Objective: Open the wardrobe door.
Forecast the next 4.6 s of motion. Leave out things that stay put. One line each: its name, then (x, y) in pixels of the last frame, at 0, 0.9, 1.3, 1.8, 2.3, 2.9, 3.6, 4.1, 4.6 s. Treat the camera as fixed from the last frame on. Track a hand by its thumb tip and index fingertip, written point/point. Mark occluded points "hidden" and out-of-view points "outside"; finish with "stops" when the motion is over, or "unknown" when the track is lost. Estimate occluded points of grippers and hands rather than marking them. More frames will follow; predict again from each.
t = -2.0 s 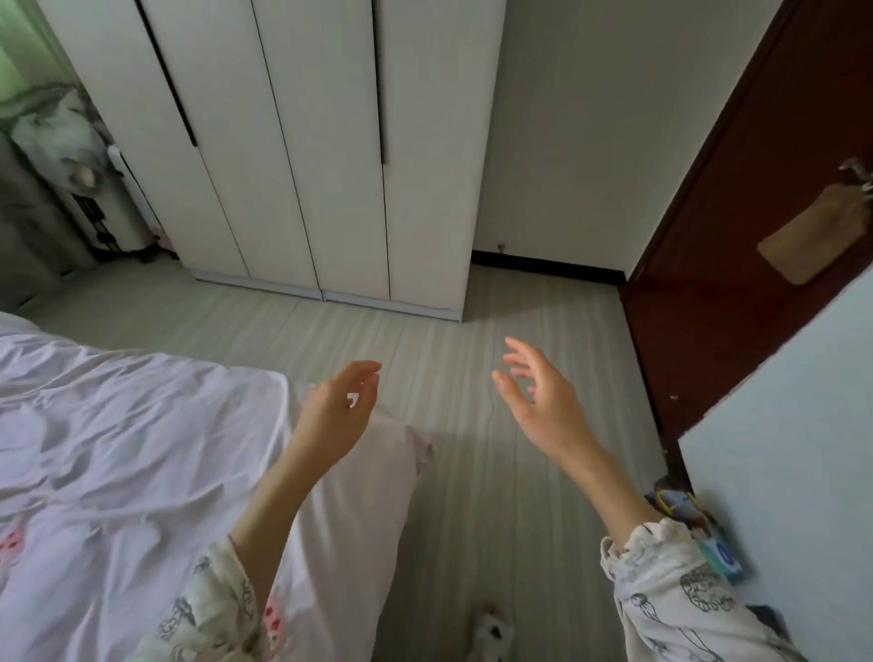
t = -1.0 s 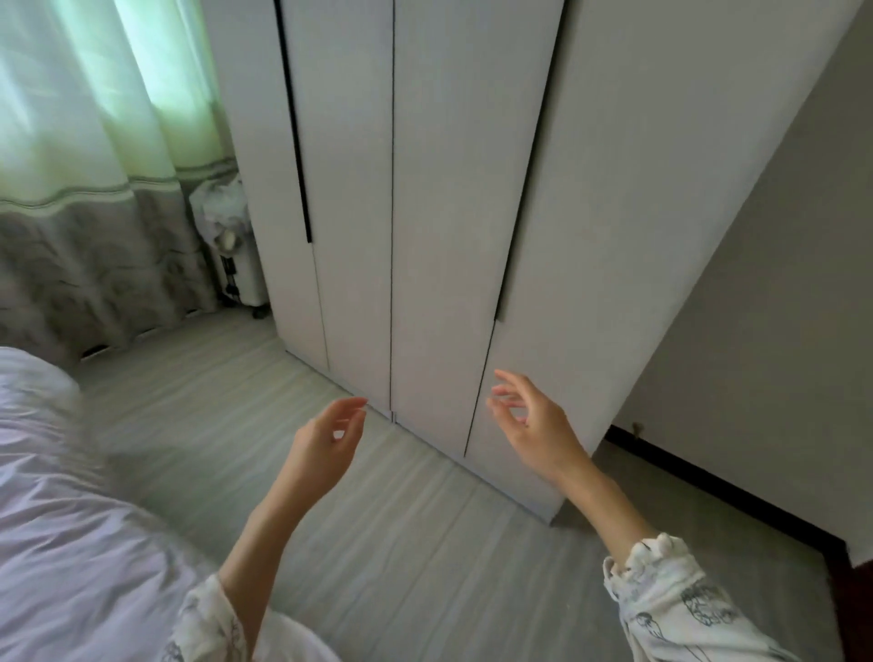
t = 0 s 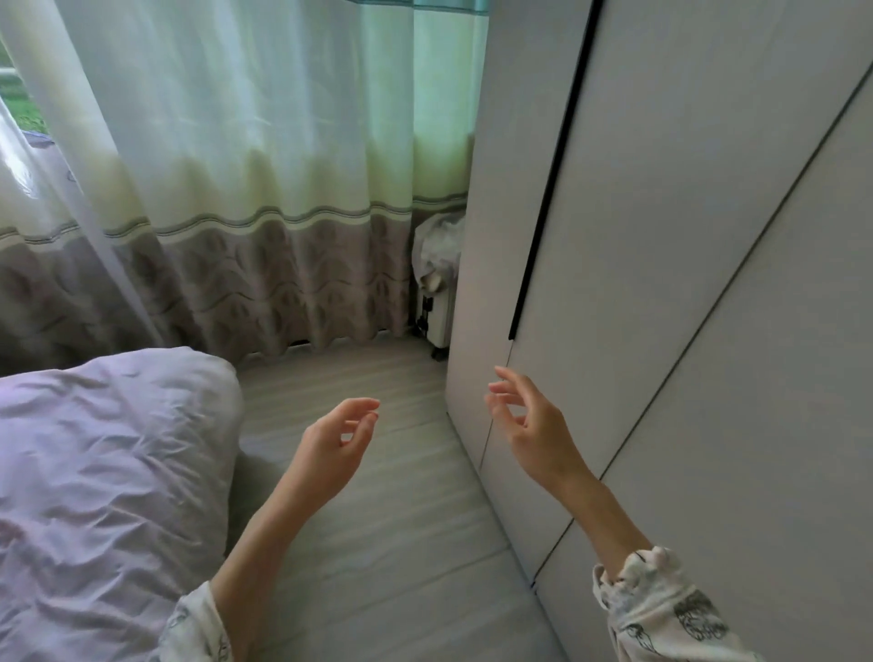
pale wardrobe door with long black handle: (502, 218) (502, 218) (502, 218) (549, 134) (520, 118) (442, 103) (363, 83) (372, 93) (372, 93)
left hand: (372, 417)/(382, 405) (477, 208)/(487, 206) (535, 152)/(551, 137) (543, 144)/(563, 134) (483, 141)/(492, 134) (408, 127)/(420, 127) (342, 127)/(347, 109) (364, 124)/(370, 112) (502, 148)/(519, 140)
right hand: (487, 395)/(489, 366) (537, 195)/(554, 176) (564, 173)/(587, 125) (568, 193)/(589, 133) (572, 177)/(581, 122) (454, 141)/(466, 128) (352, 127)/(362, 111) (394, 137)/(405, 128) (550, 151)/(579, 117)

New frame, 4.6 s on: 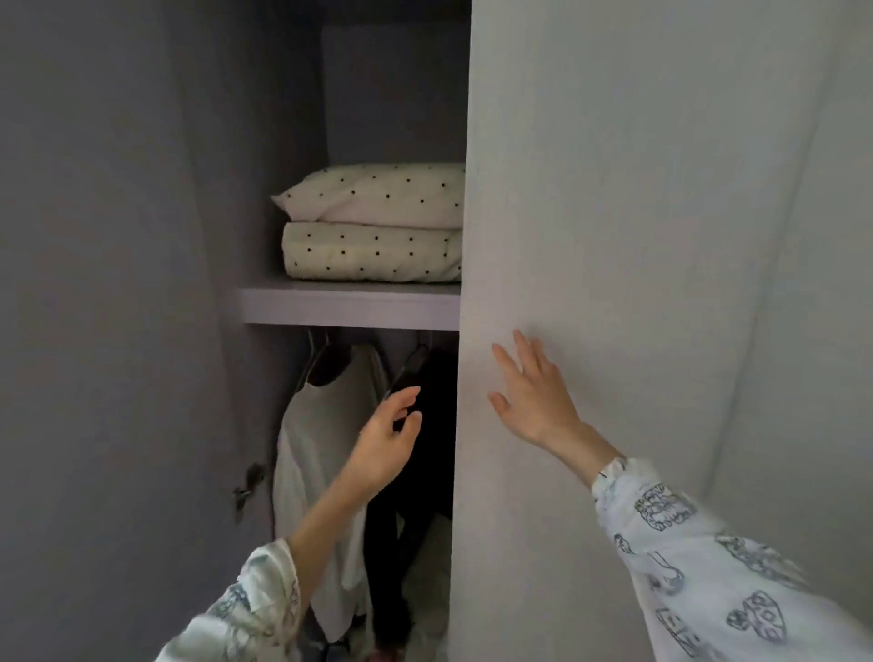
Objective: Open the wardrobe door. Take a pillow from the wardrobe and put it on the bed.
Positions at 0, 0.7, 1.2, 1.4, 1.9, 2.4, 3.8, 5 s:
plain pale wardrobe door: (614, 328) (599, 314) (617, 388) (642, 415) (871, 467) outside hidden hidden
cream polka-dot pillow with pink underside: (389, 195) (389, 195) (389, 195) (389, 195) (389, 195) (389, 195) (389, 195) (479, 156)
left hand: (416, 413)/(419, 388) (466, 366)/(470, 327) (486, 463)/(509, 383) (533, 517)/(561, 417) outside outside (429, 219)/(434, 188) (443, 146)/(454, 119)
right hand: (492, 388)/(498, 338) (514, 400)/(510, 339) (557, 475)/(560, 403) (608, 530)/(615, 453) outside outside (482, 211)/(488, 179) (503, 148)/(497, 112)

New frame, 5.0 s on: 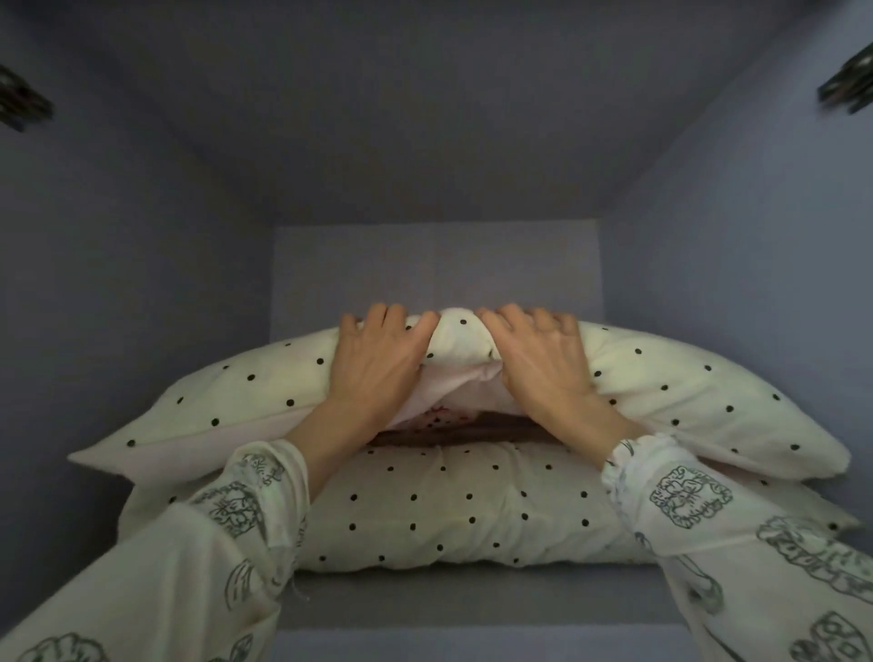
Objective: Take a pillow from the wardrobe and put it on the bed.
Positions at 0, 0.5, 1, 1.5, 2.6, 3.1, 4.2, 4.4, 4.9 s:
left hand: (405, 352)/(420, 316) (393, 335)/(417, 274) (331, 604)/(385, 483) outside (483, 488)/(445, 392) outside/(283, 618) outside/(376, 561) (441, 645)/(333, 541) (437, 660)/(301, 550)
right hand: (495, 353)/(481, 306) (587, 325)/(541, 256) (709, 614)/(611, 495) outside (557, 657)/(561, 566) outside/(482, 636) outside/(674, 658) outside/(783, 644) outside/(781, 627)

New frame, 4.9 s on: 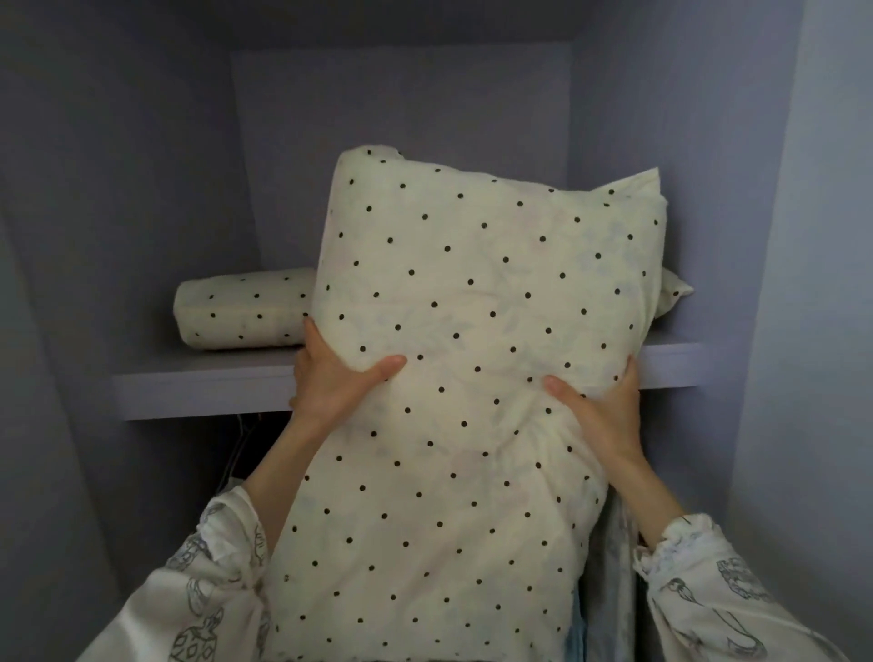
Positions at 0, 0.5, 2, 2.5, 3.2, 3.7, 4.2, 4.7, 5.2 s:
cream polka-dot pillow with pink underside: (464, 410) (458, 451) hidden hidden hidden hidden hidden hidden hidden
left hand: (407, 355)/(314, 314) (384, 390)/(294, 352) unknown
right hand: (537, 379)/(620, 342) (545, 396)/(606, 362) unknown

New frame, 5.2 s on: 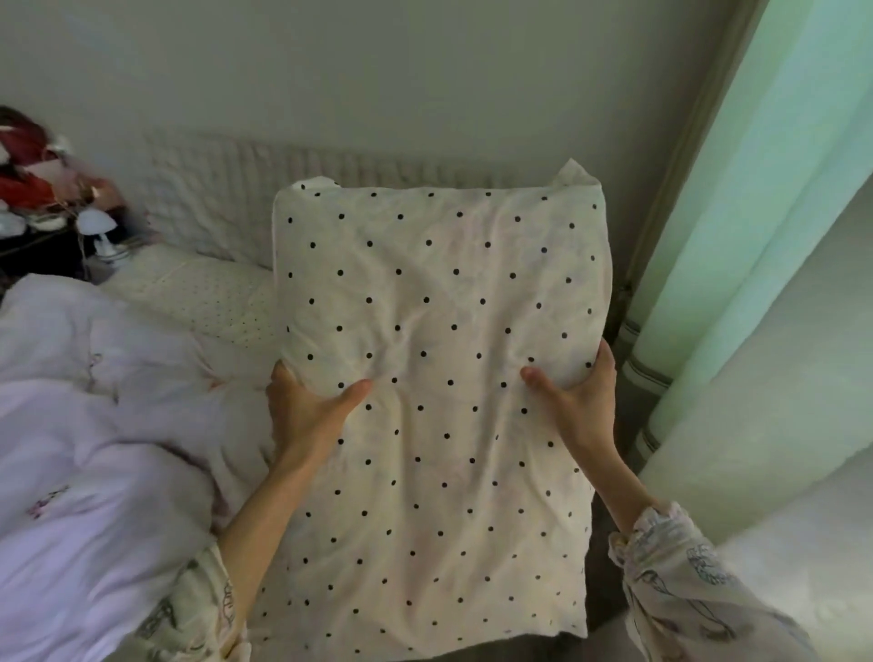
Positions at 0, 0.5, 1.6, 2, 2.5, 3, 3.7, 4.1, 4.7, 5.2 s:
cream polka-dot pillow with pink underside: (443, 410) (479, 283) (402, 223) (382, 254) (383, 268) (383, 264) (384, 258) (381, 263) (379, 271) (374, 275)
left hand: (368, 378)/(294, 353) (419, 281)/(360, 277) (366, 251)/(339, 273) (366, 292)/(344, 313) (375, 323)/(361, 336) (365, 321)/(360, 342) (370, 309)/(361, 328) (371, 324)/(368, 338) (355, 297)/(347, 312) (354, 312)/(335, 326)
right hand: (522, 365)/(589, 330) (523, 251)/(560, 228) (399, 214)/(403, 202) (387, 256)/(387, 245) (398, 276)/(406, 277) (391, 265)/(397, 272) (394, 259)/(399, 259) (394, 268)/(398, 268) (380, 265)/(391, 263) (383, 270)/(388, 259)

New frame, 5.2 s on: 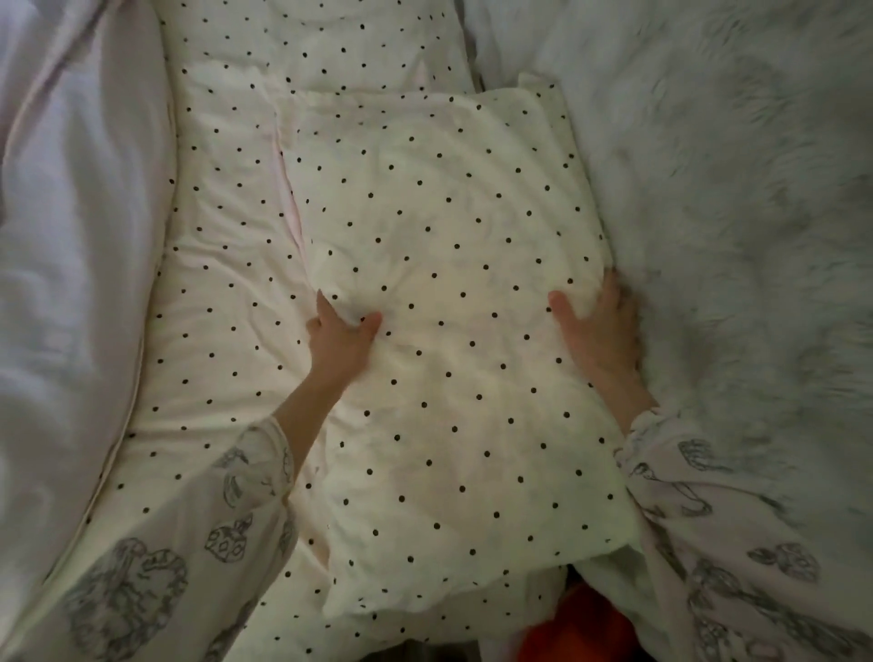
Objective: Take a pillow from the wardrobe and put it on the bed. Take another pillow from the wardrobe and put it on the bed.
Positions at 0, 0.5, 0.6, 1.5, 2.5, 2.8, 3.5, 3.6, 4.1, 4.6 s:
cream polka-dot pillow with pink underside: (461, 334) (479, 362) (489, 371) outside hidden hidden hidden hidden hidden hidden
left hand: (379, 314)/(329, 293) (416, 497)/(346, 437) (413, 492)/(349, 436) outside unknown
right hand: (555, 294)/(613, 270) (513, 452)/(537, 404) (515, 457)/(538, 406) outside unknown

